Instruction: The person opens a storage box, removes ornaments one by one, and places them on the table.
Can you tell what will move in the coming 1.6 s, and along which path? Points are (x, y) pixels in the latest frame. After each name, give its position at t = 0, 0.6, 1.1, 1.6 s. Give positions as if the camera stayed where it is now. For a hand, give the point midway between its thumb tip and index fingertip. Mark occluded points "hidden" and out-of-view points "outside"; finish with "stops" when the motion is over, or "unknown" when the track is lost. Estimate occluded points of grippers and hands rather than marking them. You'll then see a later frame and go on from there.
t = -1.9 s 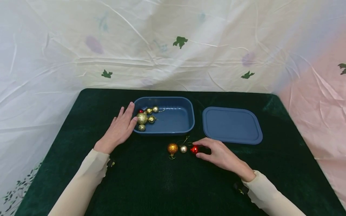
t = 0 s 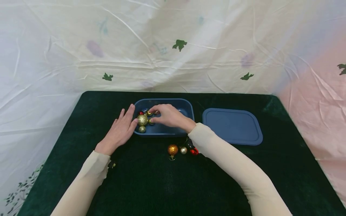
small shiny gold ornament: (151, 122) (151, 121) (153, 122) (157, 116)

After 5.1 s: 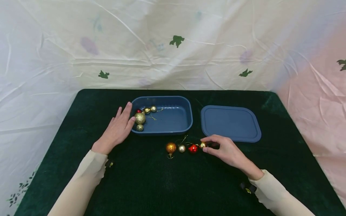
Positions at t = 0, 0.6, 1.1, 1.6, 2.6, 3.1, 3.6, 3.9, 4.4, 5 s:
right hand: (203, 145) (202, 147) (203, 146) (204, 124) (189, 117) (189, 117) unknown

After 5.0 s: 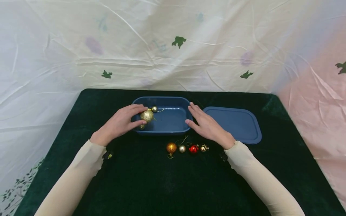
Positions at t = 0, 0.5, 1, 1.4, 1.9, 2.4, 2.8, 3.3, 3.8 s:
large gold glitter ornament: (146, 115) (152, 123) (154, 134) (156, 143) (156, 147) (158, 148) (157, 148) (154, 149) (154, 149)
left hand: (147, 117) (150, 124) (152, 135) (154, 141) (155, 147) (157, 147) (157, 149) (156, 148) (151, 141)

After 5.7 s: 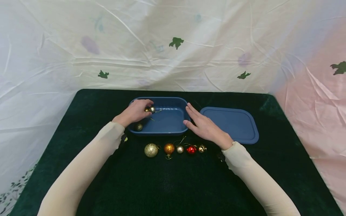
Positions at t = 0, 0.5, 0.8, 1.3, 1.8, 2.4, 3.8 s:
small matte pale gold ornament: (152, 109) (153, 112) (153, 113) (155, 110) (155, 107) (151, 111) (136, 138)
left hand: (153, 108) (155, 112) (156, 113) (156, 110) (156, 108) (152, 112) (137, 138)

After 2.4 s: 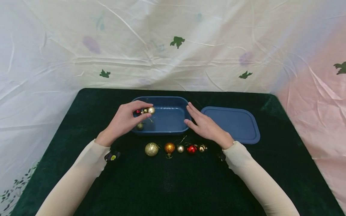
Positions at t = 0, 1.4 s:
small matte pale gold ornament: (151, 110) (137, 137)
left hand: (152, 111) (138, 137)

